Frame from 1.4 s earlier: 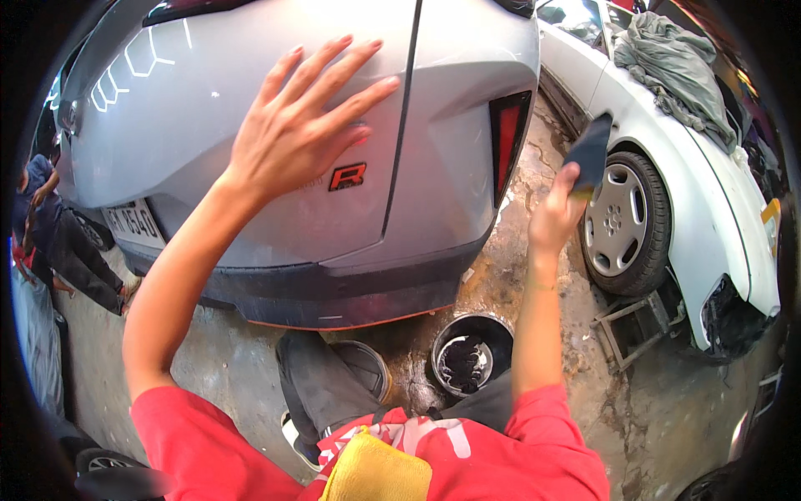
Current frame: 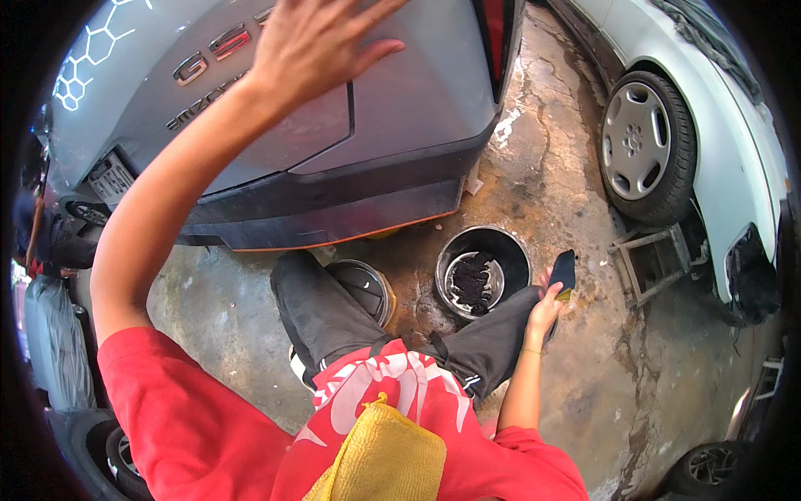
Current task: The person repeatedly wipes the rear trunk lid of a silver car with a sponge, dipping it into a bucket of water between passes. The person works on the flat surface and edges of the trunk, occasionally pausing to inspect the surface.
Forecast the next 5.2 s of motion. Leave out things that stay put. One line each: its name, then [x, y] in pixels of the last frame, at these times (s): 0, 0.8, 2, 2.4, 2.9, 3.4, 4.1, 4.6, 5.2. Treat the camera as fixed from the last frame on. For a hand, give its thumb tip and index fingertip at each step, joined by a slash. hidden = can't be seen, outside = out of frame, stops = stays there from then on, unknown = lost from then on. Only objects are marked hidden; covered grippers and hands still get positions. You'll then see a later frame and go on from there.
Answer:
dark sponge with yellow edge: [562, 274] [560, 285] [487, 263] [445, 261] stops
flat dark gray pad: hidden hidden hidden hidden hidden [479, 275] [486, 271] [494, 266] [448, 271]
left hand: [397, 43]/outside [340, 208]/[350, 161] [325, 186]/[348, 161] [327, 186]/[348, 165] [324, 186]/[347, 166] [324, 183]/[347, 164] [456, 268]/[465, 256] [468, 276]/[477, 246] [443, 278]/[445, 265]
right hand: [560, 281]/[550, 270] [551, 282]/[542, 270] [504, 269]/[501, 256] [481, 284]/[501, 271] [483, 294]/[496, 286] [481, 279]/[480, 276] [479, 292]/[484, 291] [500, 260]/[504, 253] [483, 319]/[492, 313]

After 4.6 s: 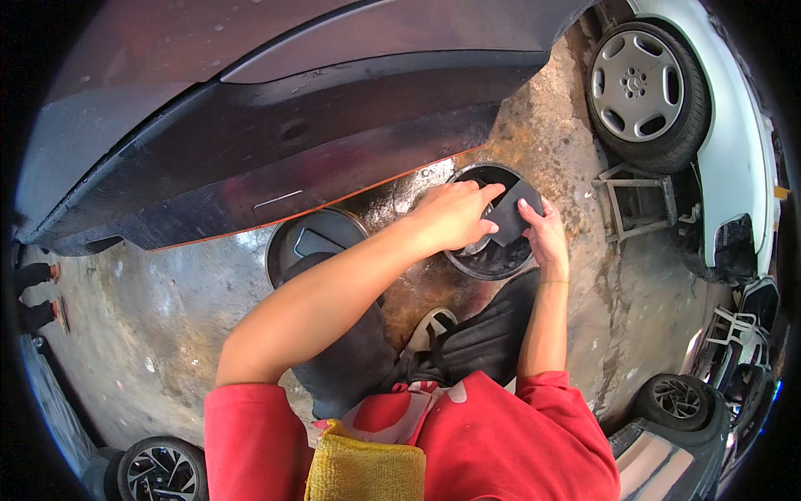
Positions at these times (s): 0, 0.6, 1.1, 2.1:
flat dark gray pad: [513, 212] [451, 214] [481, 152] hidden
black water bucket: [491, 223] [491, 223] [488, 265] [574, 251]
left hand: [489, 227]/[496, 187] [446, 224]/[445, 205] [459, 247]/[467, 226] unknown
right hand: [515, 202]/[515, 191] [467, 254]/[475, 245] [470, 262]/[482, 255] unknown

